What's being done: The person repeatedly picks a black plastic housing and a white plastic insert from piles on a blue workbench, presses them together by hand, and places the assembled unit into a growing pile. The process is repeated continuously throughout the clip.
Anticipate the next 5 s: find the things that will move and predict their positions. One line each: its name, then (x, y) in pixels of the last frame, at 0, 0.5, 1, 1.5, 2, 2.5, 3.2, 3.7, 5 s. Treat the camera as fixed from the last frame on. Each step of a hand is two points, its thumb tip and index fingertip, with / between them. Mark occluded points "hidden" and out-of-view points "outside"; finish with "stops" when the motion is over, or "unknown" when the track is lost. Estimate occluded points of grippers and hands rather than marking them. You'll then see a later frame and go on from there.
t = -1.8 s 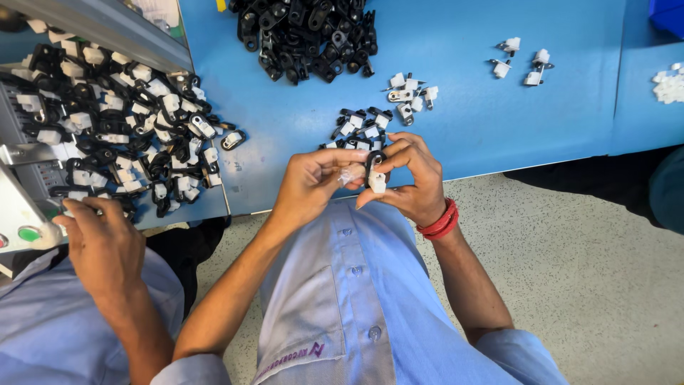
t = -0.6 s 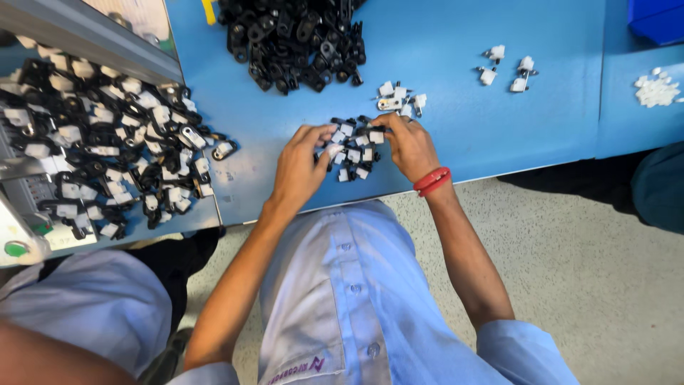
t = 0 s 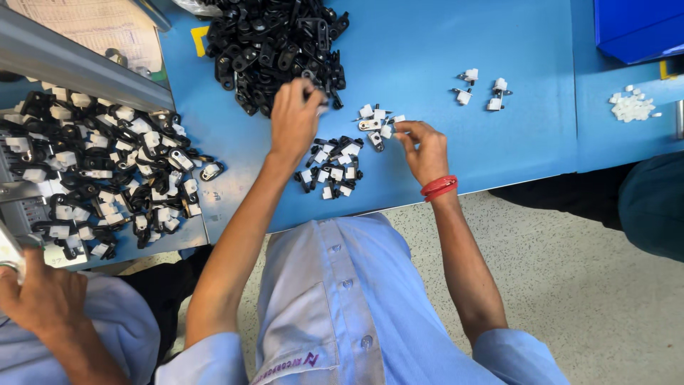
white insert with metal plate: (376, 140) (372, 156) (354, 142) (345, 144) (317, 177) (313, 208) (318, 199) (324, 200) (324, 212)
black plastic housing: hidden (293, 169) (320, 184) (321, 187) (321, 180) (326, 215) (325, 190) (327, 197) (326, 189)
left hand: (327, 109)/(320, 101) (303, 174)/(284, 144) (321, 176)/(315, 167) (316, 184)/(319, 171) (318, 192)/(315, 170) (319, 200)/(320, 202) (324, 198)/(329, 193) (321, 194)/(326, 193) (319, 202)/(323, 179)
right hand: (395, 134)/(394, 122) (376, 148)/(384, 143) (359, 149)/(358, 127) (343, 147)/(347, 129) (328, 188)/(330, 169) (337, 208)/(323, 196) (329, 201)/(336, 184) (333, 200)/(340, 187) (320, 232)/(333, 195)

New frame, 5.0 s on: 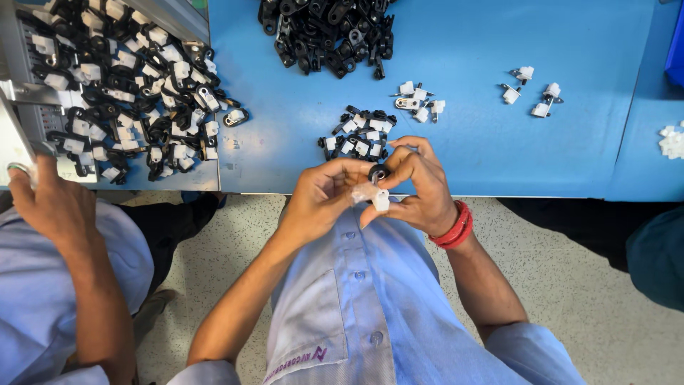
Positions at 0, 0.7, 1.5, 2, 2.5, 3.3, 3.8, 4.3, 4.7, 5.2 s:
white insert with metal plate: (382, 200) (385, 179) (379, 192) (394, 146) (396, 145) hidden hidden hidden hidden hidden
black plastic housing: (378, 175) (379, 163) (383, 183) (403, 144) hidden hidden hidden hidden hidden hidden
white insert with metal plate: (406, 104) (406, 104) (406, 104) (406, 104) (406, 104) (441, 131) (404, 169) (400, 166) (413, 177) (458, 180)
black plastic housing: hidden hidden hidden hidden hidden (405, 116) (378, 176) (388, 163) (403, 170) (439, 175)
left hand: (368, 188)/(377, 165) (354, 172)/(365, 154) (362, 191)/(366, 168) (363, 196)/(368, 175) (369, 169)/(374, 154) (386, 130)/(400, 101) (372, 163)/(384, 165) (376, 178)/(371, 167) (389, 179)/(397, 172) (402, 188)/(413, 179)
right hand: (363, 219)/(386, 183) (368, 197)/(391, 165) (382, 205)/(385, 174) (398, 149)/(414, 117) (401, 146)/(419, 117) (434, 138)/(437, 118) (404, 169)/(399, 154) (394, 176)/(401, 151) (404, 186)/(426, 166) (433, 185)/(468, 170)

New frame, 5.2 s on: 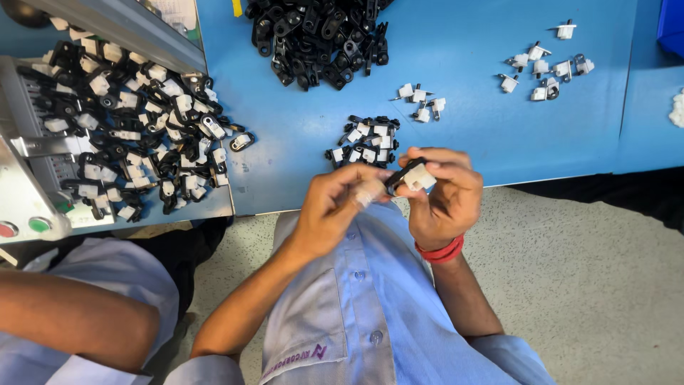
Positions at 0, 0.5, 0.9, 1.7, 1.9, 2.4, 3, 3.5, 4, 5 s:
white insert with metal plate: (419, 179) (431, 183) (389, 203) (395, 185) (382, 187) (363, 191) hidden hidden hidden hidden
black plastic housing: (404, 174) (413, 169) (384, 180) (393, 166) (383, 176) (359, 194) hidden hidden hidden hidden
white insert with metal plate: (405, 92) (405, 92) (405, 92) (405, 92) (405, 92) (405, 92) (405, 92) (405, 92) (405, 92) (424, 83)
left hand: (375, 190)/(385, 180) (381, 178)/(391, 170) (374, 184)/(377, 176) (365, 179)/(378, 165) (368, 168)/(373, 164) (344, 203)/(347, 182) (339, 137)/(342, 127) (332, 128)/(330, 121) (327, 131)/(324, 123) (325, 131)/(333, 118)
right hand: (399, 185)/(432, 166) (408, 180)/(444, 171) (374, 220)/(392, 183) (368, 204)/(401, 171) (360, 202)/(394, 175) (362, 204)/(362, 167) (417, 156)/(432, 127) (421, 160)/(433, 138) (408, 95)/(417, 75) (415, 93)/(424, 83)

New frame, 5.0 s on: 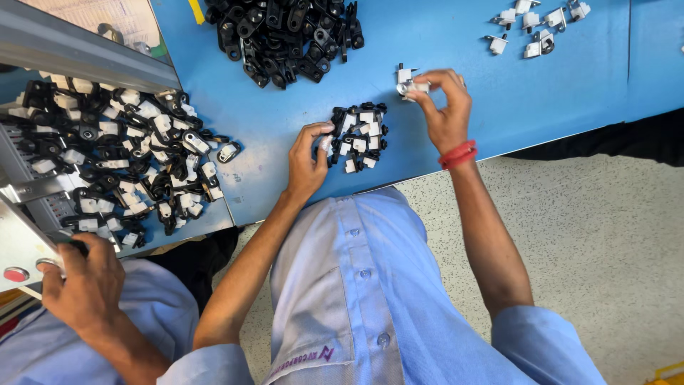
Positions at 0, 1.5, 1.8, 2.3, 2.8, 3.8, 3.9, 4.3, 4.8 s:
white insert with metal plate: (413, 89) (382, 147) (383, 187) (367, 177) (386, 181) (382, 189) (365, 188) (359, 214) (369, 205)
black plastic housing: hidden (371, 154) (362, 184) (360, 175) (376, 174) (371, 173) (358, 170) (353, 194) (366, 184)
left hand: (321, 142)/(326, 129) (367, 167)/(356, 149) (358, 179)/(371, 181) (352, 184)/(345, 181) (362, 174)/(373, 171) (351, 183)/(357, 170) (347, 177)/(347, 166) (333, 187)/(345, 184) (351, 199)/(359, 178)
right hand: (407, 92)/(415, 82) (386, 155)/(385, 132) (393, 179)/(392, 179) (377, 174)/(364, 167) (378, 195)/(393, 169) (366, 192)/(392, 175) (357, 199)/(378, 177) (355, 231)/(361, 197) (362, 227)/(377, 188)

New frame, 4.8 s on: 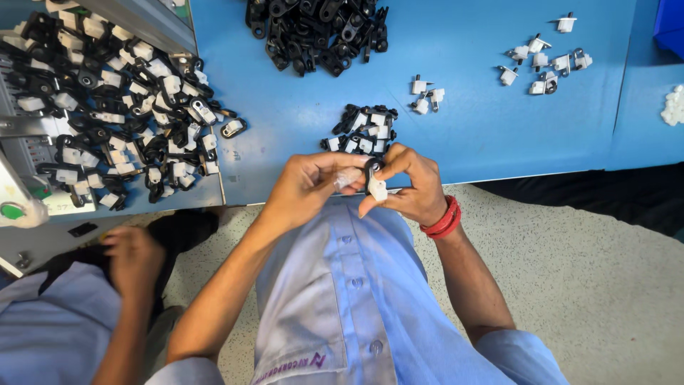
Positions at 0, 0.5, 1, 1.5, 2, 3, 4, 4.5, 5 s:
white insert with metal plate: (377, 188) (372, 167) (354, 165) (353, 116) hidden hidden hidden hidden hidden
black plastic housing: (373, 170) (362, 166) (360, 173) (345, 126) hidden hidden hidden hidden hidden
white insert with metal plate: (421, 106) (421, 106) (421, 106) (421, 106) (421, 106) (421, 106) (421, 106) (421, 106) (405, 95)
left hand: (355, 183)/(366, 163) (351, 176)/(358, 154) (344, 174)/(360, 172) (305, 174)/(311, 158) (325, 154)/(330, 132) (355, 135)/(338, 79) (349, 136)/(343, 90) (350, 134)/(344, 86) (348, 57)/(340, 30)
right hand: (361, 213)/(384, 175) (374, 177)/(367, 150) (357, 185)/(359, 159) (350, 128)/(352, 124) (375, 153)/(385, 140) (388, 136)/(408, 112) (385, 119)/(394, 115) (387, 116)/(388, 113) (407, 104)/(403, 87)

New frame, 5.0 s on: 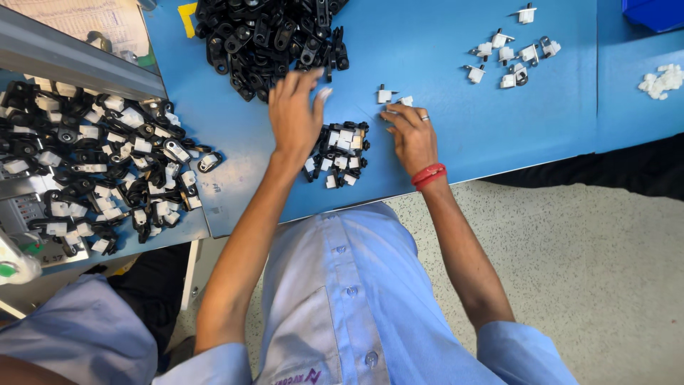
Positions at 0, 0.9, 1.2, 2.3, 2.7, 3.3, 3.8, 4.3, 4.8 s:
white insert with metal plate: (392, 114) (371, 158) (372, 196) (382, 214) (397, 198) (379, 194) (364, 203) (363, 231) (365, 222)
black plastic housing: hidden (362, 168) (353, 208) (370, 204) (387, 197) (363, 197) (344, 196) (347, 219) (349, 209)
left hand: (329, 94)/(318, 72) (345, 173)/(346, 152) (342, 183)/(364, 196) (356, 222)/(354, 198) (357, 215)/(366, 203) (350, 211)/(348, 204) (333, 201)/(337, 194) (319, 224)/(337, 206) (339, 228)/(343, 204)
right hand: (392, 129)/(385, 114) (368, 164)/(367, 143) (371, 197)/(362, 183) (367, 233)/(379, 207) (377, 222)/(411, 200) (355, 218)/(382, 194) (340, 225)/(362, 202) (343, 256)/(358, 223) (342, 255)/(358, 215)

